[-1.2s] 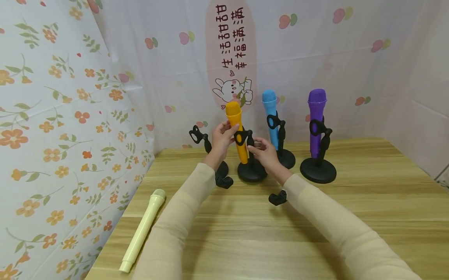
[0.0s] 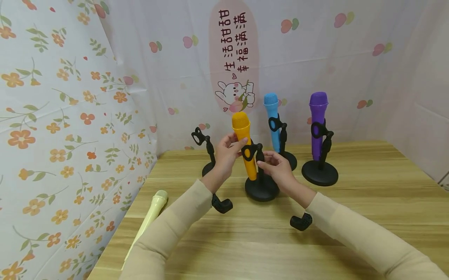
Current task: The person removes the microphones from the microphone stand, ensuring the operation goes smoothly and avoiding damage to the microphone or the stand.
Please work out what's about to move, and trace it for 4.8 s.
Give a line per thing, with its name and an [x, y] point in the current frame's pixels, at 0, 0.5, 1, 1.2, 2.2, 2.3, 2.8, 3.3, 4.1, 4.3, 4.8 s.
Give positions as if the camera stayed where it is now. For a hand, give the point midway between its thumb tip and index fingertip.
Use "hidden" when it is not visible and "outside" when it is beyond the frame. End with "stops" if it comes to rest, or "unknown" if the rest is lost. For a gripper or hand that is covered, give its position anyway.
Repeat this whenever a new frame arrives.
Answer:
orange toy microphone: [246, 145] [249, 153] [251, 159] [251, 162] [250, 168] stops
black microphone stand: [260, 172] [264, 181] [266, 187] [266, 189] [265, 195] stops
left hand: [246, 136] [249, 143] [251, 149] [252, 152] [251, 159] [251, 160] [252, 160] [254, 161] [255, 161] [254, 160] [251, 158]
right hand: [262, 157] [265, 166] [268, 173] [268, 176] [267, 183] stops

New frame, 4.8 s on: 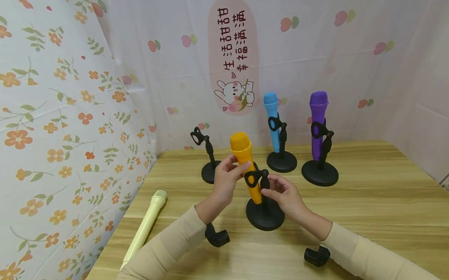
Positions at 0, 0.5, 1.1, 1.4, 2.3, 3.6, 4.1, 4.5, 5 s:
orange toy microphone: [248, 167] [246, 164] [244, 161] [241, 160] [238, 163] [231, 172] [227, 178] [225, 185] [223, 191]
left hand: [250, 158] [247, 155] [243, 151] [239, 150] [236, 152] [229, 157] [226, 163] [225, 169] [222, 176]

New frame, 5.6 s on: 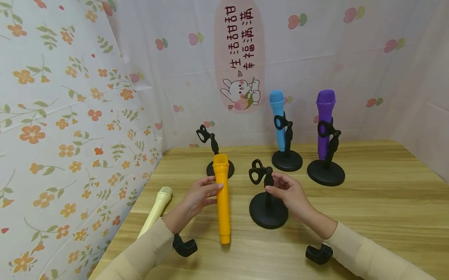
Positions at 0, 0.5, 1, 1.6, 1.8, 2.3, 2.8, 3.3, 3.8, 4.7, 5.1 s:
orange toy microphone: [222, 198] [212, 204] [205, 210] [196, 217] [191, 219] [186, 224] [182, 227] [179, 231] stops
black microphone stand: [269, 194] [265, 184] [263, 175] [258, 166] [256, 164] [254, 157] [252, 151] [249, 149] stops
left hand: [223, 181] [214, 187] [207, 193] [199, 199] [196, 202] [192, 207] [189, 211] [185, 214] stops
right hand: [271, 181] [268, 173] [265, 163] [260, 153] [259, 151] [256, 144] [254, 139] [250, 136] stops

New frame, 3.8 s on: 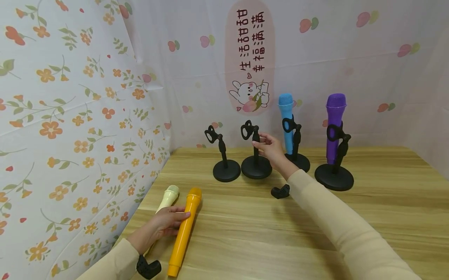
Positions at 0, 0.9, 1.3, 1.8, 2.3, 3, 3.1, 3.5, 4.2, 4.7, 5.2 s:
left hand: [191, 213] [190, 215] [190, 215] [190, 214] [190, 215] [191, 215] [191, 215] [190, 214] [187, 208] [189, 196] [203, 183]
right hand: [257, 137] [257, 138] [256, 139] [255, 140] [256, 140] [256, 141] [257, 141] [258, 141] [263, 144] [266, 147] [273, 148]

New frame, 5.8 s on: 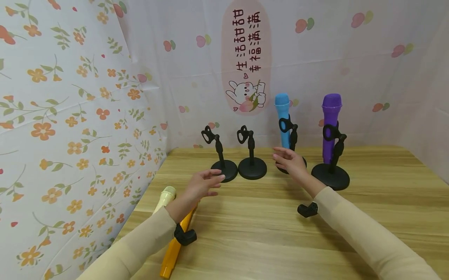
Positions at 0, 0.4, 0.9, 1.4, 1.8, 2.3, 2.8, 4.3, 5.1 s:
left hand: [225, 174] [241, 169] [257, 157] [271, 143] [278, 131] [279, 120] [281, 115] [285, 111] [285, 111]
right hand: [277, 151] [286, 150] [297, 147] [299, 144] [299, 141] unknown

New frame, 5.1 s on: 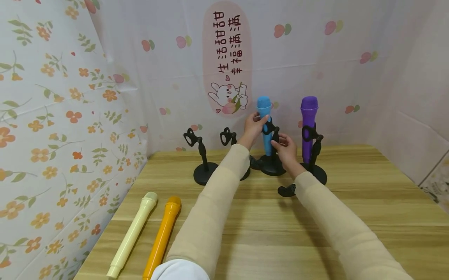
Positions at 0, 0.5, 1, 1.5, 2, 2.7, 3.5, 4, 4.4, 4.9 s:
light blue toy microphone: [267, 127] [266, 129] [266, 130] [264, 132] [264, 135] [261, 141] [259, 149] [259, 155] [259, 158] [258, 161]
black microphone stand: [274, 148] [275, 150] [275, 154] [274, 156] [275, 160] [273, 166] [271, 176] [272, 181] [272, 185] [271, 188]
left hand: [267, 113] [267, 114] [266, 116] [265, 118] [265, 121] [262, 127] [260, 135] [261, 140] [260, 144] [259, 148]
right hand: [278, 137] [278, 139] [277, 141] [276, 143] [277, 147] [275, 153] [274, 163] [275, 169] [275, 172] [274, 176]

